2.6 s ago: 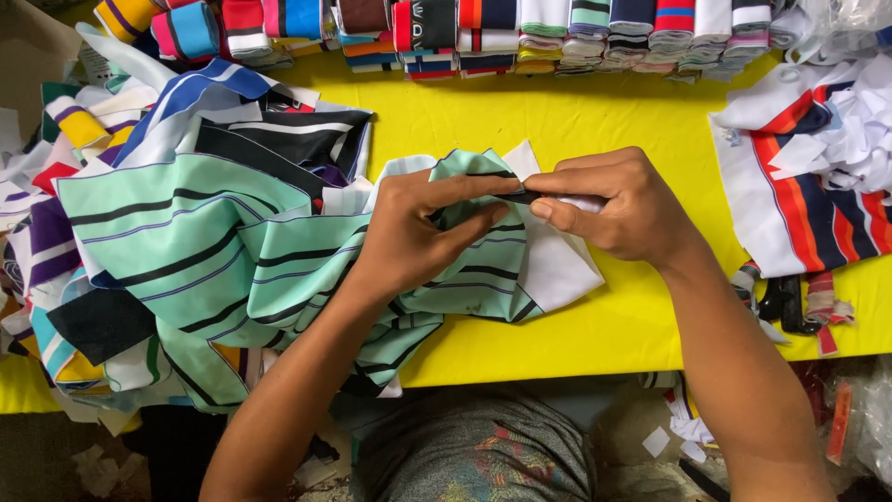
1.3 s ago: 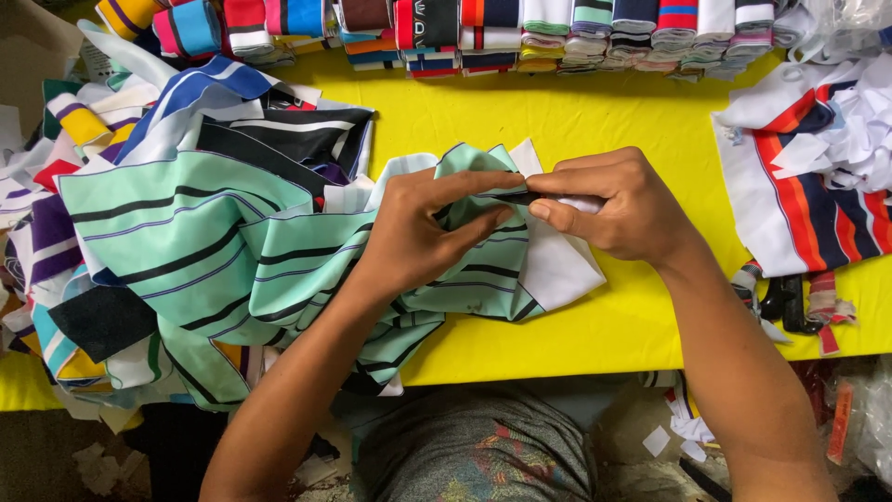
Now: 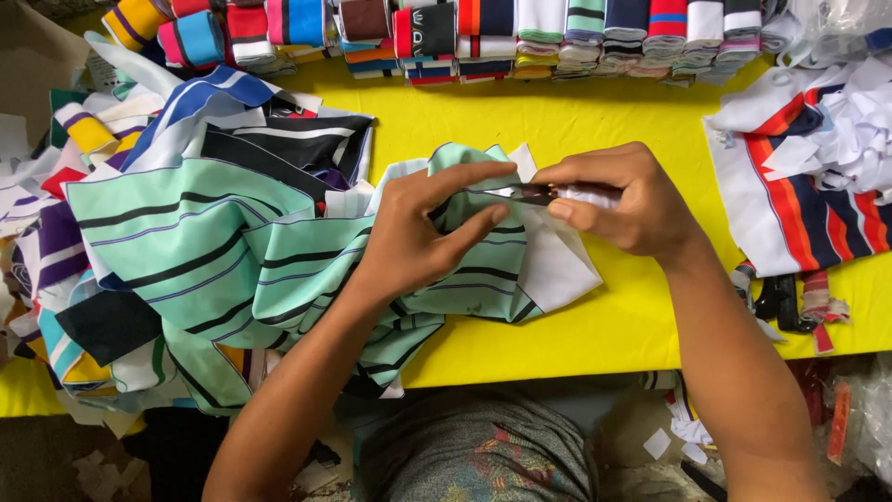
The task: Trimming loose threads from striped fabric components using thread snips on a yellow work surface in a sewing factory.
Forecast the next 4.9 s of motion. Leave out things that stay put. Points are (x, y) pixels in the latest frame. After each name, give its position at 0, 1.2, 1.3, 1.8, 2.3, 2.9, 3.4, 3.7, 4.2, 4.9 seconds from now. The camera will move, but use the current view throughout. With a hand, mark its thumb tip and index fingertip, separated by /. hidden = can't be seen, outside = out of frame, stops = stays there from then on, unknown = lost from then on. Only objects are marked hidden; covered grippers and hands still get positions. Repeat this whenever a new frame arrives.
black thread snips with white-wrapped handle: (555, 194) (601, 157) (605, 155) (605, 155) (591, 165) (585, 158) (591, 143) (572, 181) (564, 206) (560, 201)
left hand: (504, 204)/(518, 156) (440, 159)/(454, 170) (456, 162)/(462, 164) (480, 189)/(504, 153) (488, 204)/(513, 193) (504, 205)/(514, 192) (498, 206)/(510, 191) (493, 204)/(513, 191) (500, 209)/(513, 188) (490, 215)/(492, 199)
right hand: (550, 199)/(527, 183) (550, 179)/(551, 172) (553, 175)/(555, 169) (558, 175)/(553, 164) (540, 182)/(538, 165) (535, 167)/(533, 156) (581, 156)/(548, 134) (550, 200)/(536, 163) (552, 220)/(542, 206) (554, 209)/(538, 196)

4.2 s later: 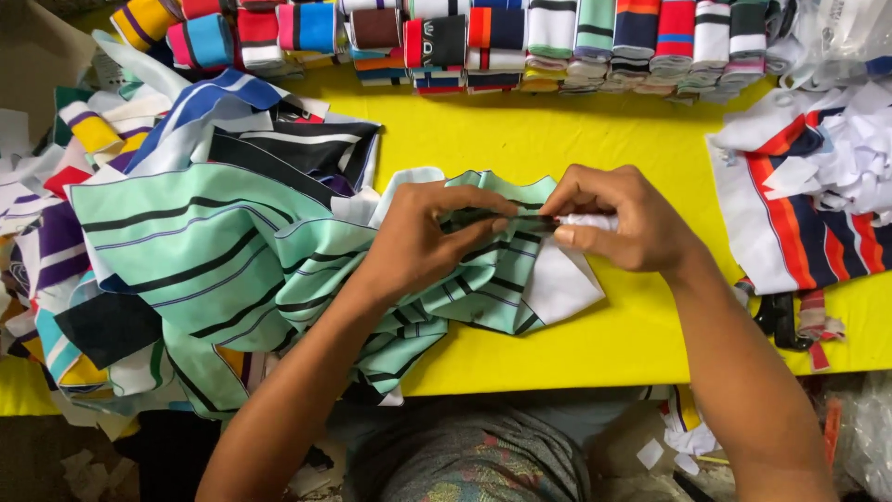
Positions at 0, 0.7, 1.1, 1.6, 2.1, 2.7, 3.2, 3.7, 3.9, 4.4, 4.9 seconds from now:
black thread snips with white-wrapped handle: (569, 220) (565, 215) (566, 215) (568, 216) (562, 217) (561, 211) (551, 214) stops
left hand: (506, 222)/(520, 202) (495, 228)/(499, 212) (496, 217)/(507, 190) (493, 210)/(500, 194) (499, 216)/(510, 202) (500, 217)/(513, 195) (505, 221)/(521, 193) (510, 212)/(523, 185) stops
right hand: (557, 234)/(547, 219) (560, 224)/(543, 209) (565, 221)/(545, 208) (564, 228)/(545, 213) (553, 228)/(536, 210) (554, 222)/(539, 203) (547, 218)/(530, 211) (543, 211)/(526, 206) stops

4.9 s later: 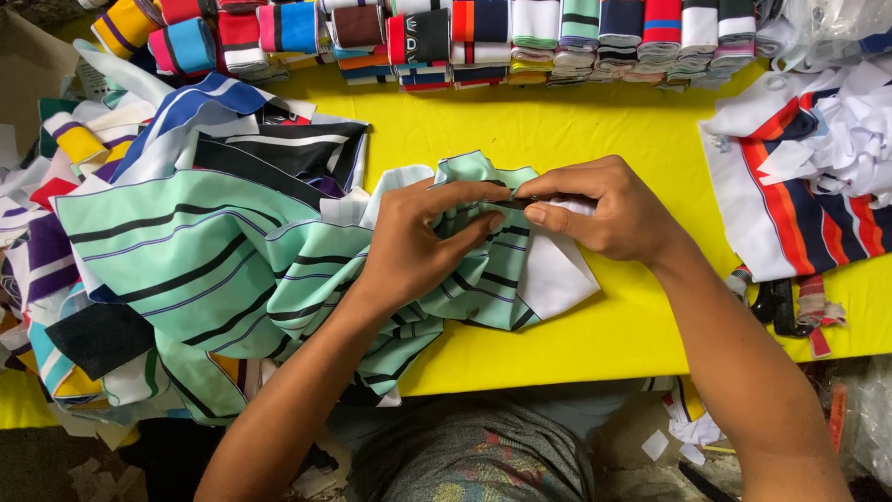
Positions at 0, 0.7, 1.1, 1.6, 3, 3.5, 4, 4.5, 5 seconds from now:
mint green striped fabric: (314, 265) (315, 266) (315, 268) (316, 267) (292, 261) (302, 258) (312, 258) (314, 263) (317, 264)
black thread snips with white-wrapped handle: (539, 204) (539, 207) (539, 205) (541, 206) (574, 196) (578, 191) (560, 186) (569, 179) (550, 217)
left hand: (502, 211)/(514, 183) (499, 212)/(514, 184) (498, 212)/(512, 184) (501, 212)/(516, 183) (452, 216)/(457, 172) (445, 202)/(483, 188) (467, 219)/(498, 219) (499, 221)/(516, 205) (490, 217)/(511, 199)
right hand: (533, 207)/(516, 202) (527, 209)/(510, 202) (527, 206)/(511, 201) (524, 208)/(508, 203) (531, 222)/(528, 212) (540, 226)/(530, 210) (529, 216)/(514, 201) (534, 206)/(520, 164) (540, 226)/(518, 204)

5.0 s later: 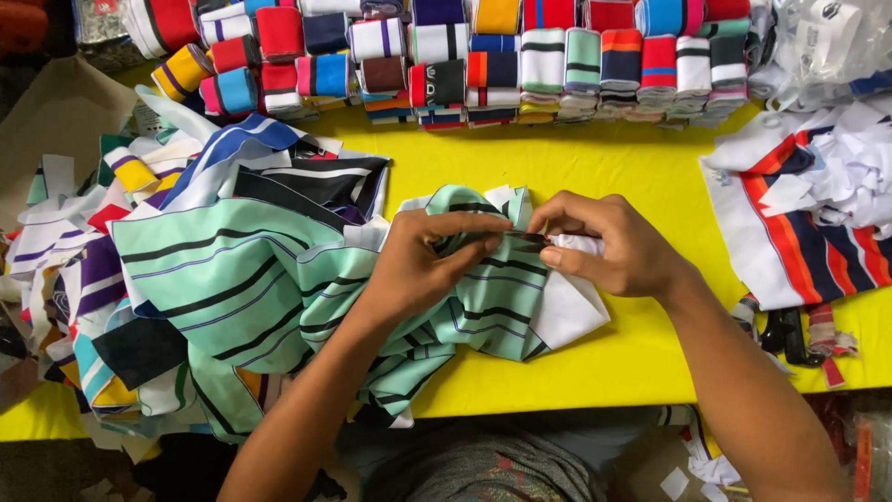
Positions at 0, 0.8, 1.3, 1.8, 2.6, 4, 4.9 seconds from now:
left hand: (499, 241)/(517, 224) (503, 243)/(522, 217) (501, 244)/(521, 222) (499, 244)/(518, 219) (502, 237)/(518, 211) stops
right hand: (546, 250)/(525, 229) (544, 241)/(524, 233) (540, 239)/(522, 237) stops

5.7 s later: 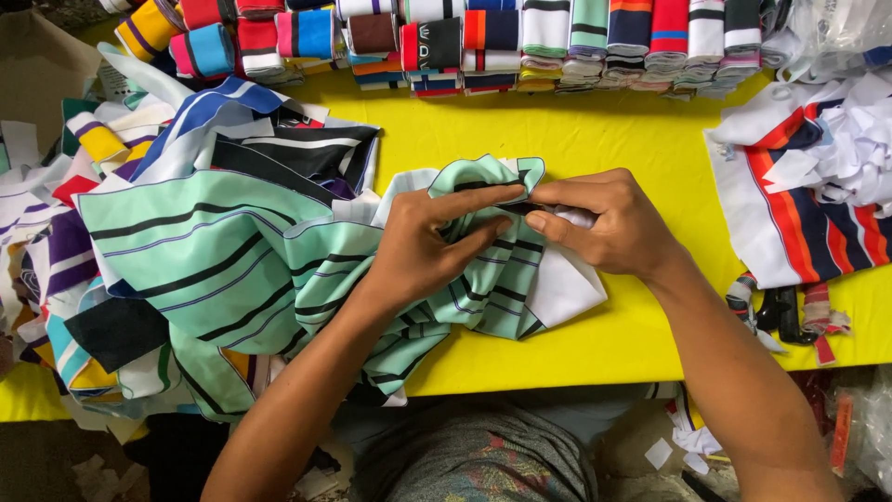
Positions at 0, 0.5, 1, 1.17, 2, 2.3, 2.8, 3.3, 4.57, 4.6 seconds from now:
left hand: (513, 216)/(528, 176) (513, 222)/(526, 180) (513, 224)/(527, 180) (514, 225)/(530, 183) (515, 225)/(530, 177) (512, 225)/(526, 177) (509, 227)/(525, 178) stops
right hand: (539, 213)/(521, 202) (534, 218)/(518, 209) (533, 220)/(517, 211) (528, 221)/(512, 210) (523, 219)/(511, 213) (526, 218)/(515, 213) (520, 217)/(511, 210) (521, 221)/(513, 212) (524, 221)/(514, 221) (525, 221)/(515, 221)

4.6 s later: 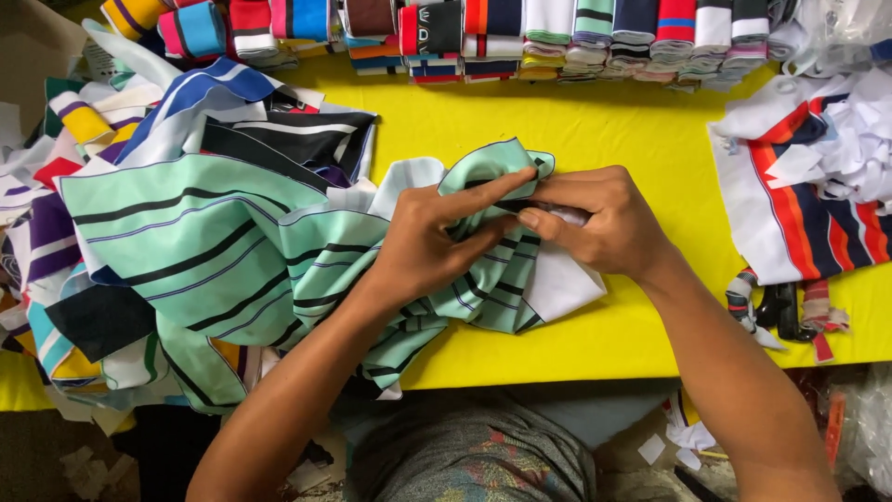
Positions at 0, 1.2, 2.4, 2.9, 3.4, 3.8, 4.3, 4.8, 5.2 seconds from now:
mint green striped fabric: (328, 250) (303, 250) (322, 240) stops
black thread snips with white-wrapped handle: (541, 208) (594, 201) (570, 180) (581, 184) (585, 183) (578, 184) (593, 179) (556, 202) (560, 197)
left hand: (508, 224)/(523, 172) (512, 245)/(522, 160) (490, 189)/(513, 136) (479, 182)/(499, 173) (479, 193)/(475, 185) (469, 192)/(506, 188) (487, 188)/(495, 163) (493, 205)/(508, 180) (498, 212)/(514, 176)
right hand: (526, 212)/(515, 212) (552, 237)/(559, 217) (532, 179)/(529, 168) (557, 172)/(562, 163) (561, 159)/(575, 168) (548, 173)/(565, 171) (580, 194)/(557, 159) (549, 208)/(518, 197) (550, 199)/(526, 187)

